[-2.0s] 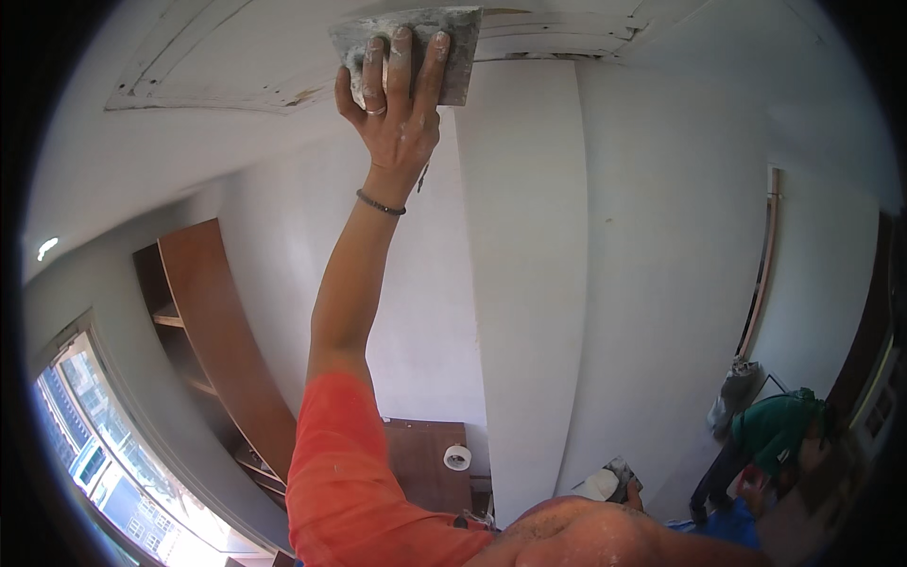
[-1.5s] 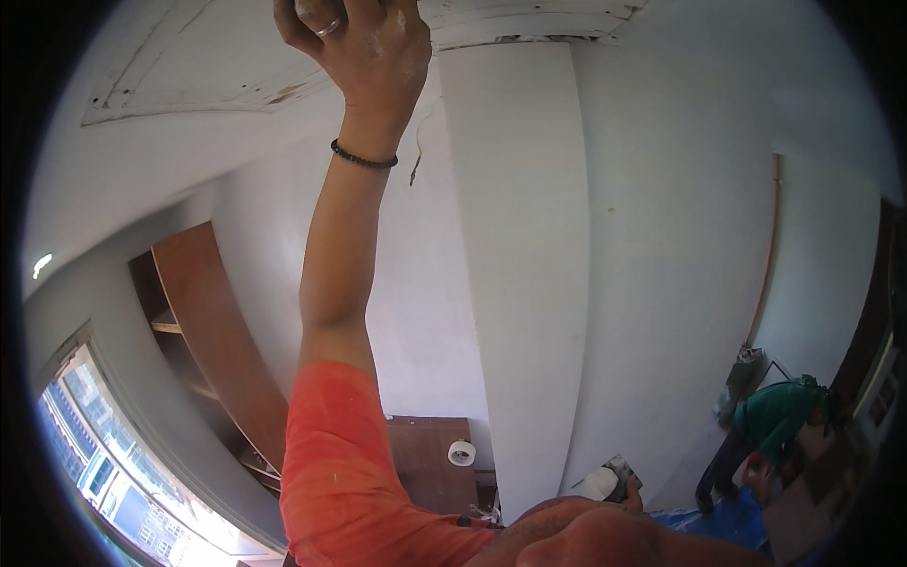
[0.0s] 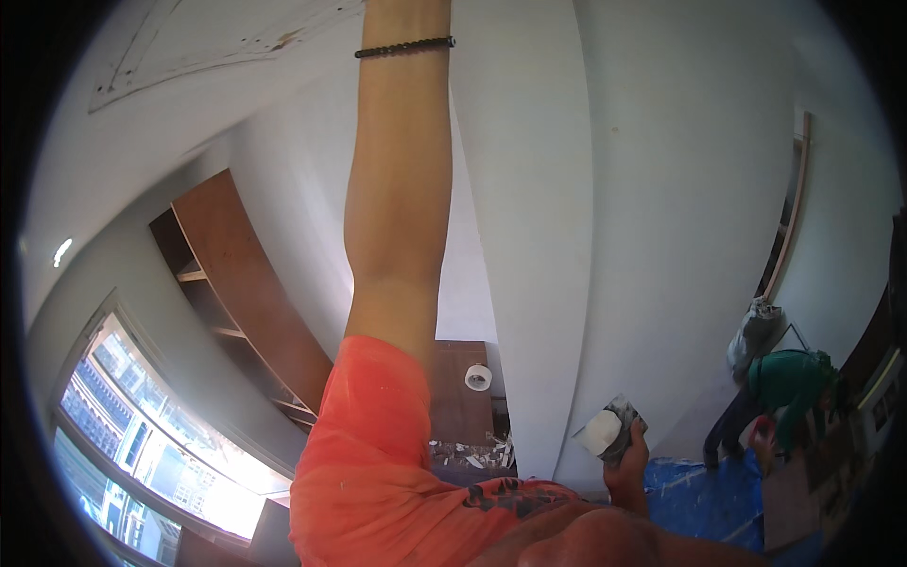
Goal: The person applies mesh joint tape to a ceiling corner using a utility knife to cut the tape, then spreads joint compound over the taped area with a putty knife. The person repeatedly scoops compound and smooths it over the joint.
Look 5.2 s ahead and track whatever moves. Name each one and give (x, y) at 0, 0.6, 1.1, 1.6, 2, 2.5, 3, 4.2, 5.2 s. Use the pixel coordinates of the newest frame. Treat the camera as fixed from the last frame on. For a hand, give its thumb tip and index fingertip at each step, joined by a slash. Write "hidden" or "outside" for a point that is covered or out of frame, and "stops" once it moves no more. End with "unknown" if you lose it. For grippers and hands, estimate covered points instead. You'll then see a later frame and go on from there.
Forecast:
rectangular metal putty scraper: hidden hidden hidden (516, 377) (470, 419) (421, 430) (357, 380) (336, 377) (306, 350)
metal scraper loaded with white joint compound: (609, 430) (614, 430) (605, 429) (557, 408) (517, 397) (481, 371) (419, 395) (398, 381) (386, 380)
right hand: (639, 420)/(625, 410) (641, 420)/(626, 411) (633, 414)/(617, 407) (581, 385)/(556, 381) (539, 371)/(513, 372) (507, 349)/(484, 346) (432, 370)/(416, 379) (413, 364)/(404, 362) (399, 358)/(388, 357)

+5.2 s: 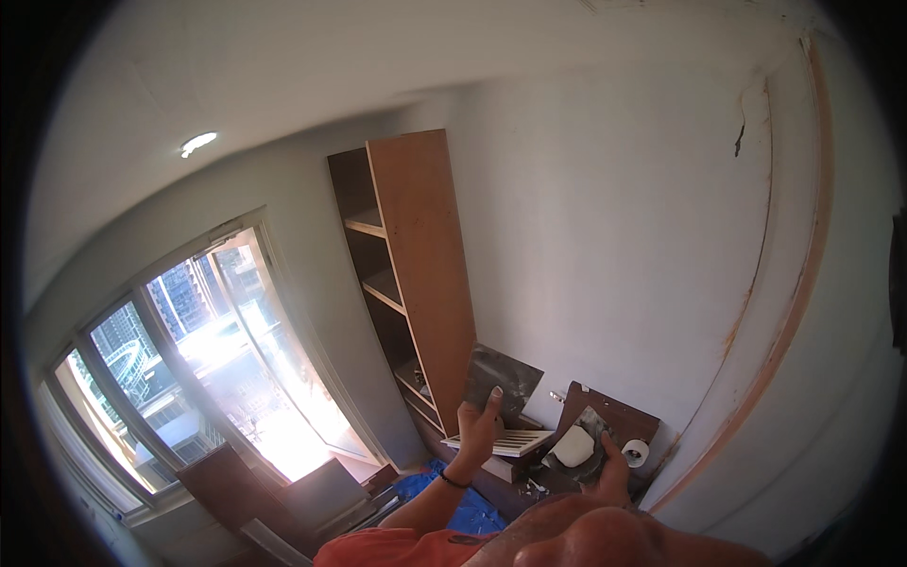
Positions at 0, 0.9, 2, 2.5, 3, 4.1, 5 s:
rectangular metal putty scraper: (502, 381) (559, 452) hidden (500, 152) hidden (620, 373) (631, 372)
metal scraper loaded with white joint compound: (580, 445) (606, 410) (659, 427) (650, 434) (667, 459) (632, 436) (626, 419)
left hand: (502, 389)/(506, 385) (541, 472)/(574, 451) outside (530, 166)/(518, 146) outside (602, 383)/(609, 387) outside
right hand: (607, 427)/(592, 420) (633, 388)/(615, 386) (684, 408)/(668, 401) (678, 412)/(658, 407) (695, 440)/(676, 432) (660, 411)/(635, 409) (654, 397)/(637, 387)

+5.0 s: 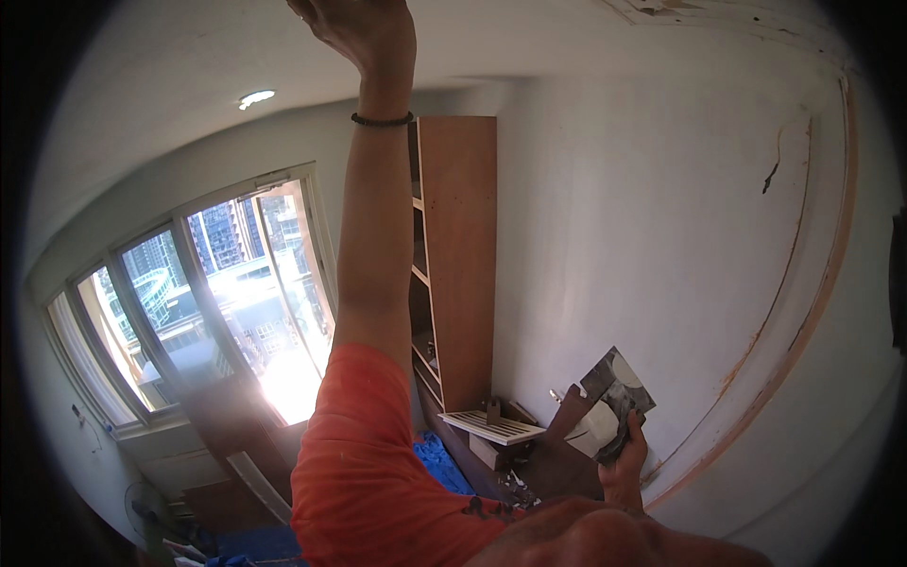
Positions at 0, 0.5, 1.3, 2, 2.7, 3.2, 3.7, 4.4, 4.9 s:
rectangular metal putty scraper: (618, 383) (617, 386) (617, 390) (615, 392) (618, 403) (619, 402) (621, 405) stops
metal scraper loaded with white joint compound: (602, 427) (600, 429) (602, 433) (598, 435) (598, 442) (601, 443) stops
strip of white mesh joint tape: hidden hidden hidden hidden hidden (514, 97) (424, 163) (461, 148) (492, 115)
left hand: outside outside outside outside (533, 157)/(540, 147) outside outside outside outside
right hand: (634, 412)/(621, 398) (634, 415)/(621, 400) (633, 419)/(621, 405) (631, 422)/(619, 408) (629, 432)/(616, 419) stops

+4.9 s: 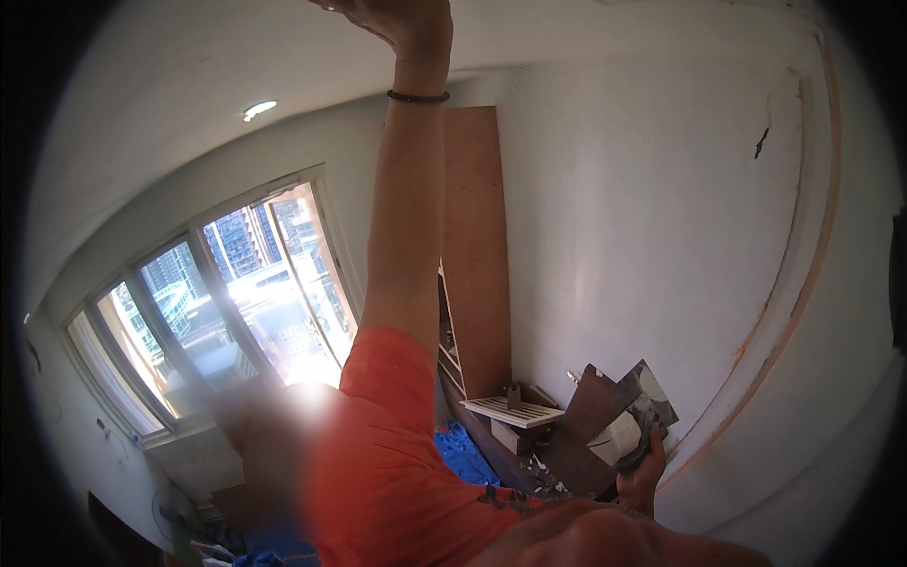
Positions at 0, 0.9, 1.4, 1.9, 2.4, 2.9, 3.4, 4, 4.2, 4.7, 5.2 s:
rectangular metal putty scraper: (647, 397) (656, 402) (655, 406) (656, 409) (656, 406) (653, 405) (689, 375) (687, 377) (686, 378) (686, 382) (690, 389)
metal scraper loaded with white joint compound: (626, 438) (631, 441) (627, 441) (627, 441) (628, 441) (626, 441) (660, 428) (659, 425) (659, 427) (659, 430) (663, 439)
strip of white mesh joint tape: (486, 106) (537, 48) hidden hidden hidden hidden (575, 16) outside outside outside outside

